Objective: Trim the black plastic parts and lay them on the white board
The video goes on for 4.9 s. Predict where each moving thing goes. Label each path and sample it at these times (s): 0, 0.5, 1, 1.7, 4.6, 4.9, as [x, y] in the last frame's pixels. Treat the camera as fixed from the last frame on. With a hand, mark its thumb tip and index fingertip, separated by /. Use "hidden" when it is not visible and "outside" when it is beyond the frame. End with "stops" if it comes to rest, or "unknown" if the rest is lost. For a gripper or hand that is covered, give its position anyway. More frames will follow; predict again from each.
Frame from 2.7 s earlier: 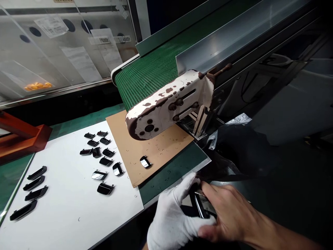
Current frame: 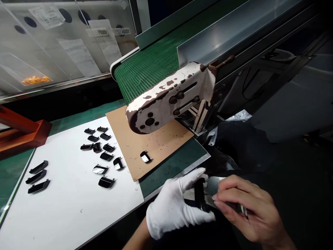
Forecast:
glossy black plastic part: [200, 194] [199, 193] [190, 182] [185, 175] [75, 192] [75, 192]
glossy black plastic part: [146, 157] [146, 157] [146, 157] [146, 157] [149, 164] [154, 174]
cream-handled trimming knife: [243, 210] [236, 215] [238, 212] [220, 195] [180, 172] [180, 178]
left hand: [222, 223]/[210, 174] [217, 224]/[208, 172] [208, 207]/[193, 159] [198, 191]/[186, 155] [155, 171]/[138, 148] [168, 186]/[144, 155]
right hand: [220, 199]/[215, 200] [211, 200]/[208, 202] [213, 195]/[211, 199] [195, 193]/[193, 187] [169, 173]/[169, 171] [166, 179]/[163, 179]

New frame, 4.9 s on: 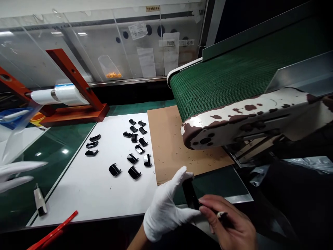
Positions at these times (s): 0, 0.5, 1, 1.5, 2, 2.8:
glossy black plastic part: [190, 194] [200, 206] [208, 223] [215, 236] [218, 240] [215, 235]
cream-handled trimming knife: [223, 217] [235, 220] [227, 222] hidden hidden hidden
left hand: [203, 216]/[185, 168] [217, 236]/[199, 175] outside/[208, 185] outside/[225, 196] outside/[219, 197] outside/[210, 194]
right hand: [203, 207]/[199, 205] [237, 226]/[212, 211] outside/[217, 229] outside/[217, 229] outside/[217, 226] outside/[218, 232]

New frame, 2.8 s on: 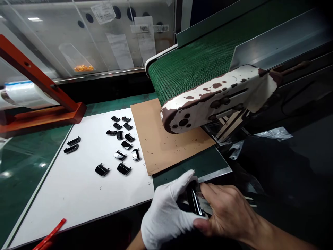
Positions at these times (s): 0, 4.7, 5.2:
glossy black plastic part: [195, 200] [121, 181] [121, 181]
glossy black plastic part: hidden [241, 207] [237, 194]
cream-handled trimming knife: hidden [252, 210] [220, 223]
left hand: [209, 224]/[193, 171] [221, 209]/[222, 190] [210, 228]/[187, 161]
right hand: [195, 225]/[202, 201] [228, 195]/[222, 202] [220, 198]/[218, 196]

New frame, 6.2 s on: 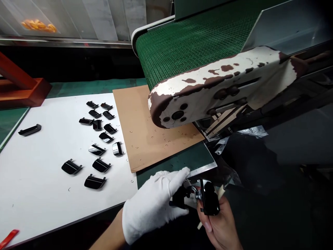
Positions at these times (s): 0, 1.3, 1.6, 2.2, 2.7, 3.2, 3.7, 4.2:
glossy black plastic part: [178, 196] [216, 228] [207, 226] [190, 214] [151, 147] stops
glossy black plastic part: [210, 198] hidden [228, 215] [210, 217] [217, 190] [200, 198] [196, 198] [189, 192]
curved black plastic sprue: [194, 191] hidden [215, 216] [221, 216] [226, 217] [220, 205] [214, 201] [201, 190]
cream-handled trimming knife: [212, 205] hidden [220, 196] [240, 227] [237, 207] [226, 197] [220, 199] [224, 200]
left hand: [188, 211]/[193, 168] outside/[226, 202] outside/[211, 193] [195, 221]/[201, 202] [156, 149]/[153, 141] [221, 234]/[213, 166] [211, 221]/[212, 174] [194, 202]/[196, 173]

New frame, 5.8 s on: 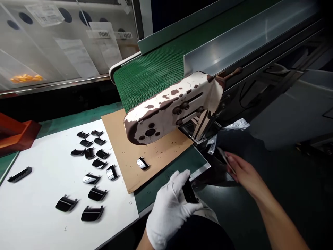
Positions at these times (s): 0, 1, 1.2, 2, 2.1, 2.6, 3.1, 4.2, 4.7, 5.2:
glossy black plastic part: [189, 192] [194, 206] [193, 205] [189, 199] [189, 200] [189, 195] [189, 198] [193, 205] [185, 196] [194, 206]
cream-handled trimming knife: hidden [200, 193] [200, 193] [197, 195] [196, 195] [199, 199] [220, 195] hidden [230, 187] [226, 209]
left hand: [204, 206]/[189, 173] [213, 228]/[194, 177] [211, 226]/[194, 177] [206, 220]/[188, 177] [204, 218]/[187, 177] [205, 214]/[186, 173] [205, 225]/[184, 170] [212, 229]/[192, 174] [201, 213]/[183, 169] [210, 225]/[197, 178]

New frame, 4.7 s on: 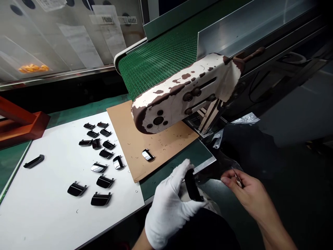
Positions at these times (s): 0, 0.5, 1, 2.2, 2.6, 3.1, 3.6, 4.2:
glossy black plastic part: [192, 186] [201, 196] [197, 193] [200, 195] [203, 197] [200, 192] [195, 187] [198, 181]
cream-handled trimming knife: [238, 180] [234, 200] [224, 185] [218, 193] [217, 192] [226, 191] [229, 200] [226, 206]
left hand: [209, 203]/[190, 160] [216, 215]/[205, 169] [213, 214]/[201, 167] [195, 194]/[201, 167] [193, 191]/[203, 168] [196, 196]/[196, 165] [201, 198]/[191, 160] [202, 204]/[179, 159]
right hand: [223, 179]/[224, 184] [209, 201]/[207, 207] [215, 186]/[213, 186] [205, 192]/[204, 201] [205, 191]/[207, 203] [208, 188]/[210, 197] [205, 194]/[203, 197] [209, 187]/[207, 192]

